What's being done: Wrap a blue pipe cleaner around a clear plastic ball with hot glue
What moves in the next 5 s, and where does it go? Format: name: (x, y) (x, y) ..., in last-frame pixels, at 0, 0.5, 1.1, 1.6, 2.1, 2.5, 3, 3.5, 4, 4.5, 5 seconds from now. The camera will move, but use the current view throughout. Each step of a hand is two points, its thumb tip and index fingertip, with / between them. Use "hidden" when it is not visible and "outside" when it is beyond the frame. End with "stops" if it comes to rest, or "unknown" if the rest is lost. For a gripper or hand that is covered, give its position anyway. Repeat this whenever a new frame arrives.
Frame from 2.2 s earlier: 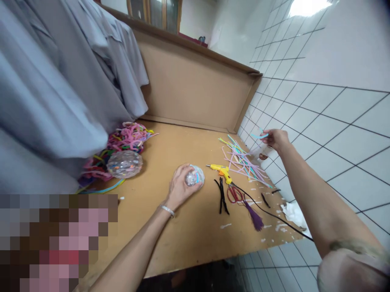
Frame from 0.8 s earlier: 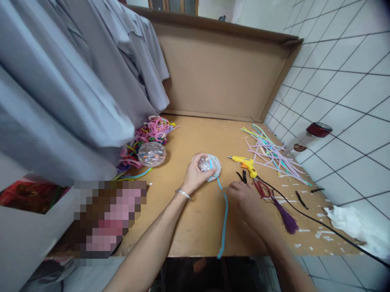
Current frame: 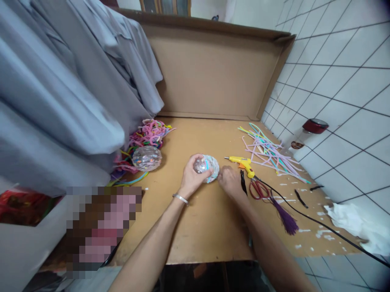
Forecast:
blue pipe cleaner: (226, 209) (227, 199) (256, 170) (252, 210) (246, 207) (233, 211) (224, 215) (221, 213) (219, 213) (217, 208) (212, 204)
left hand: (211, 169)/(204, 158) (210, 172)/(205, 160) (209, 174)/(206, 161) (209, 175)/(207, 161) (210, 179)/(209, 164) (211, 179)/(211, 164) (210, 178)/(209, 164) (210, 176)/(208, 163) (209, 172)/(203, 159) stops
right hand: (221, 174)/(220, 173) (225, 164)/(226, 158) (226, 161)/(222, 160) (218, 166)/(214, 166) (219, 167)/(214, 167) (216, 167)/(211, 164) (215, 171)/(207, 169) (214, 172)/(208, 170) (221, 167)/(216, 168) (220, 168)/(216, 166) (237, 162)/(248, 163)

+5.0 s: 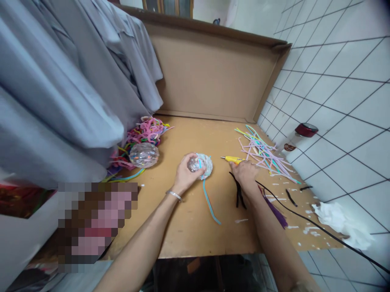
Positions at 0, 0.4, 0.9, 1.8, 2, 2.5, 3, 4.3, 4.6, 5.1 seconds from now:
yellow hot glue gun: (235, 161) (239, 153) (222, 151) stops
right hand: (233, 162)/(243, 164) (239, 159)/(246, 157) (229, 158)/(232, 156) (230, 160)/(231, 159) stops

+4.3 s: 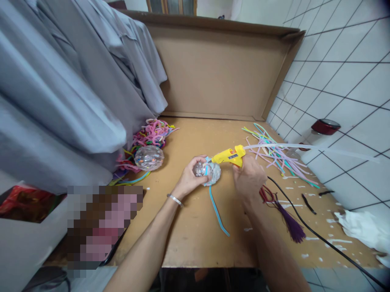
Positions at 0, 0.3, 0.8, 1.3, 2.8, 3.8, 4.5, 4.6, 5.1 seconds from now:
clear plastic ball with blue trim: (208, 171) (208, 171) (207, 172) (208, 171) (208, 171) (201, 166) (204, 167) (208, 170) (209, 175)
blue pipe cleaner: (215, 208) (215, 208) (215, 208) (215, 208) (215, 208) (215, 208) (217, 198) (266, 201) (235, 226)
yellow hot glue gun: (230, 156) (231, 155) (230, 156) (231, 155) (232, 156) (247, 161) (250, 164) stops
left hand: (211, 178)/(206, 164) (210, 178)/(206, 164) (210, 178)/(206, 164) (210, 178)/(206, 164) (211, 178)/(206, 164) (203, 169)/(196, 158) (206, 170)/(199, 158) (210, 175)/(204, 161) (214, 181)/(211, 167)
right hand: (238, 163)/(238, 162) (238, 163)/(238, 162) (239, 163)/(239, 164) (240, 164)/(239, 163) (238, 164)/(239, 162) (253, 165)/(253, 161) (232, 163)/(226, 163) (240, 161)/(236, 159) (221, 179)/(215, 176)

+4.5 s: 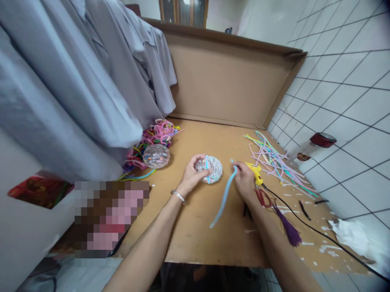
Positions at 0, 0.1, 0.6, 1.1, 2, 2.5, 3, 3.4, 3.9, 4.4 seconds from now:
clear plastic ball with blue trim: (210, 169) (213, 172) (214, 176) stops
blue pipe cleaner: (224, 197) (272, 200) (251, 215) (239, 210) (247, 209) (251, 212) stops
left hand: (211, 172)/(205, 159) (215, 176)/(209, 163) (218, 183)/(215, 169) (219, 182)/(216, 170) (220, 184)/(217, 170) (220, 184)/(219, 170) (220, 183)/(220, 170) (220, 184)/(220, 169) (222, 188)/(219, 169) (222, 188)/(219, 169)
right hand: (235, 167)/(229, 166) (243, 165)/(239, 163) (226, 181)/(221, 177) (226, 182)/(221, 178) (225, 181)/(219, 180) (225, 181)/(218, 180) (225, 180)/(217, 180) (225, 180)/(217, 179) stops

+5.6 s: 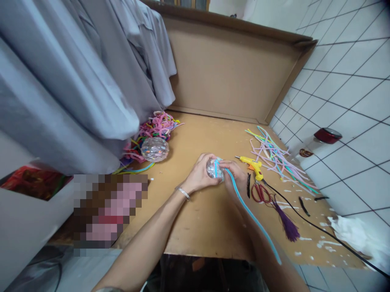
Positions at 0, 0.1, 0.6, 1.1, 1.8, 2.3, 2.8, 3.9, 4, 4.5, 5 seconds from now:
clear plastic ball with blue trim: (214, 168) (215, 168) (215, 169) (214, 169) (215, 169) (214, 170) (215, 171) (217, 176) stops
blue pipe cleaner: (249, 211) (251, 212) (243, 213) (242, 220) (236, 222) (242, 220) (240, 215) (223, 218) stops
left hand: (218, 179)/(217, 161) (218, 179)/(217, 161) (221, 178)/(219, 163) (221, 179)/(218, 162) (222, 178)/(219, 162) (222, 177)/(219, 163) (217, 184)/(218, 162) (218, 192)/(219, 172) (218, 193)/(220, 173) (218, 192)/(219, 172) (217, 189)/(218, 169)
right hand: (224, 168)/(218, 168) (224, 167)/(218, 166) (220, 165)/(219, 166) (220, 164)/(218, 167) (222, 164)/(220, 168) (221, 164)/(220, 168) (221, 173)/(221, 160) (233, 159)/(230, 149) (230, 158)/(225, 152) (230, 161)/(222, 155) (233, 161)/(226, 153)

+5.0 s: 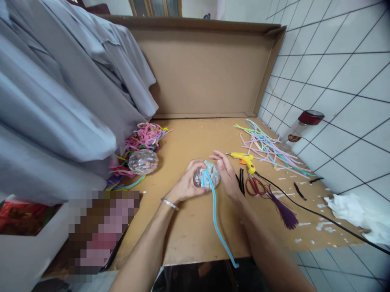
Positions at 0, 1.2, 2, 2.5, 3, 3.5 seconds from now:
clear plastic ball with blue trim: (207, 176) (194, 162) (217, 174) (215, 177) (210, 175) (209, 175)
blue pipe cleaner: (215, 219) (129, 217) (220, 225) (225, 224) (222, 221) (219, 219)
left hand: (209, 190)/(207, 170) (183, 171)/(186, 149) (217, 192)/(214, 179) (218, 192)/(219, 180) (214, 189)/(213, 172) (213, 189)/(210, 168)
right hand: (219, 160)/(213, 153) (220, 193)/(222, 170) (241, 151)/(223, 154) (231, 158)/(218, 154) (221, 167)/(214, 158) (221, 171)/(218, 159)

